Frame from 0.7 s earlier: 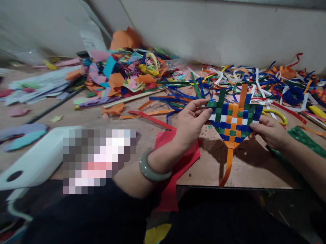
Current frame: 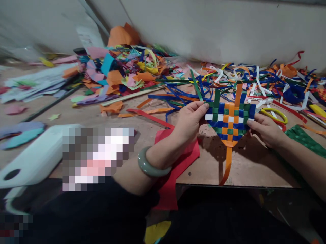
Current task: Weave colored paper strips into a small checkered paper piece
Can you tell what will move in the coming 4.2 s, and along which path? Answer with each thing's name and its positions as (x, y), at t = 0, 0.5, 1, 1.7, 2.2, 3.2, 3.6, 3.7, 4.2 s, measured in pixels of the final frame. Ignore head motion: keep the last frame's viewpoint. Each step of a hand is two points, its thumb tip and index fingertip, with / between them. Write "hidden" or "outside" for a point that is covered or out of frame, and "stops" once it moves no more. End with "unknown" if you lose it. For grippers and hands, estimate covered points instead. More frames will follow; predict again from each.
checkered woven paper piece: (231, 121) (225, 118) (234, 118) (232, 122) (229, 138) (228, 138) (231, 136) (234, 137) (236, 135)
left hand: (213, 102)/(208, 106) (219, 110)/(214, 108) (233, 136)/(238, 133) (226, 131)/(230, 126) (219, 146)/(225, 151) (231, 159)/(230, 157) (235, 157)/(232, 156) (236, 154)/(233, 155) (236, 149)/(233, 152)
right hand: (242, 122)/(244, 123) (234, 136)/(231, 125) (236, 127)/(235, 119) (235, 134)/(234, 134) (246, 122)/(248, 126) (226, 122)/(222, 122) (234, 121)/(230, 123) (236, 121)/(233, 125) (238, 123)/(234, 124)

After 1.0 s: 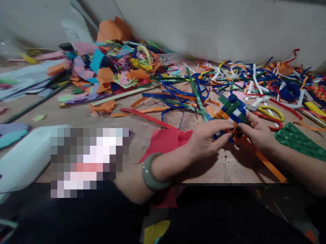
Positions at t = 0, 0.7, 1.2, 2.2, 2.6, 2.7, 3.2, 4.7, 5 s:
checkered woven paper piece: (232, 117) (230, 121) (227, 136) (226, 136) (229, 135) (232, 135) stops
left hand: (230, 135)/(235, 131) (223, 129)/(227, 124) (217, 144)/(223, 149) (229, 158)/(228, 155) (233, 156)/(230, 155) (234, 153)/(231, 153) (234, 147)/(231, 150) (231, 146)/(227, 144) (231, 146)/(225, 146)
right hand: (234, 125)/(232, 117) (233, 133)/(231, 132) (244, 121)/(246, 124) (224, 121)/(220, 121) (231, 120)/(228, 122) (234, 120)/(231, 123) (236, 121)/(231, 122) (234, 118)/(230, 118) (234, 115)/(233, 119)

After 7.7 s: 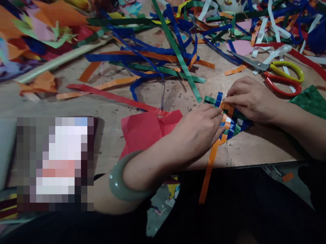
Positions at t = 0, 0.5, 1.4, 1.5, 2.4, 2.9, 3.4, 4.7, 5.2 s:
left hand: (226, 123)/(221, 123) (228, 124)/(222, 120) (229, 124)/(222, 120) (228, 125)/(222, 120) (226, 129)/(219, 128) (221, 125)/(212, 132) (217, 128)/(211, 135) (218, 130)/(212, 133) (219, 131)/(213, 131)
right hand: (227, 103)/(220, 108) (226, 109)/(223, 111) (229, 108)/(225, 113) (228, 109)/(225, 114) (225, 110)/(226, 114) (222, 108)/(217, 112) (220, 108)/(221, 110) (221, 108)/(217, 111) (228, 101)/(220, 107)

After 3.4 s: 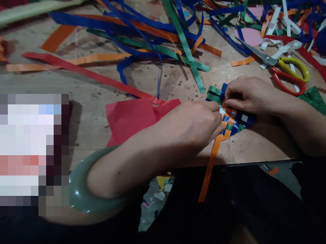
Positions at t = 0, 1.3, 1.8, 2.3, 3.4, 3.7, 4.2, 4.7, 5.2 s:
checkered woven paper piece: (228, 117) (228, 116) (230, 114) (229, 114) (230, 113) stops
left hand: (219, 123)/(211, 130) (220, 125)/(212, 128) (221, 126)/(213, 127) (221, 125)/(213, 128) (225, 112)/(218, 111) (224, 111)/(219, 111) (219, 110)/(217, 112) (221, 109)/(221, 110) (222, 111)/(216, 111)
right hand: (223, 103)/(223, 105) (224, 102)/(218, 106) (233, 96)/(222, 101) (234, 101)/(223, 106) (226, 87)/(221, 90) (230, 87)/(228, 88) (230, 85)/(228, 85) (230, 87)/(220, 86) (228, 89)/(221, 90)

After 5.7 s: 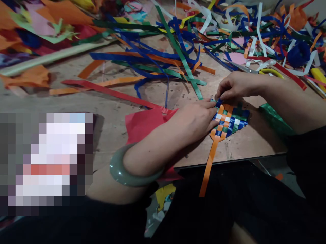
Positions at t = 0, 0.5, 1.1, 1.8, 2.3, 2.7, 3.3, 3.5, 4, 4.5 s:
checkered woven paper piece: (225, 118) (224, 117) (229, 98) (217, 87) (222, 106) (218, 113) stops
left hand: (221, 119)/(215, 116) (217, 110)/(215, 111) (225, 129)/(229, 95) (221, 96)/(221, 95) (223, 110)/(224, 107) (225, 124)/(223, 123) (226, 126)/(223, 122) (226, 124)/(228, 120) (229, 126)/(227, 120) (229, 130)/(229, 118)
right hand: (219, 100)/(214, 102) (219, 97)/(210, 97) (231, 76)/(231, 70) (236, 82)/(232, 80) (229, 99)/(229, 99) (229, 99)/(221, 99) (231, 105)/(221, 109) (230, 106)/(220, 110) (233, 105)/(224, 106) (236, 101)/(227, 103)

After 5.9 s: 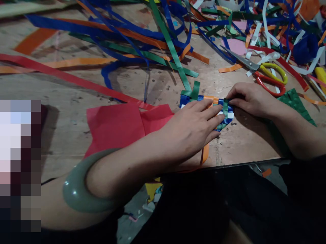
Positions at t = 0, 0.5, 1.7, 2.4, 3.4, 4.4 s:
right hand: (227, 101)/(224, 102) (228, 97)/(219, 99) (232, 100)/(223, 97) (231, 98)/(226, 98) (226, 105)/(221, 109) (220, 94)/(210, 96)

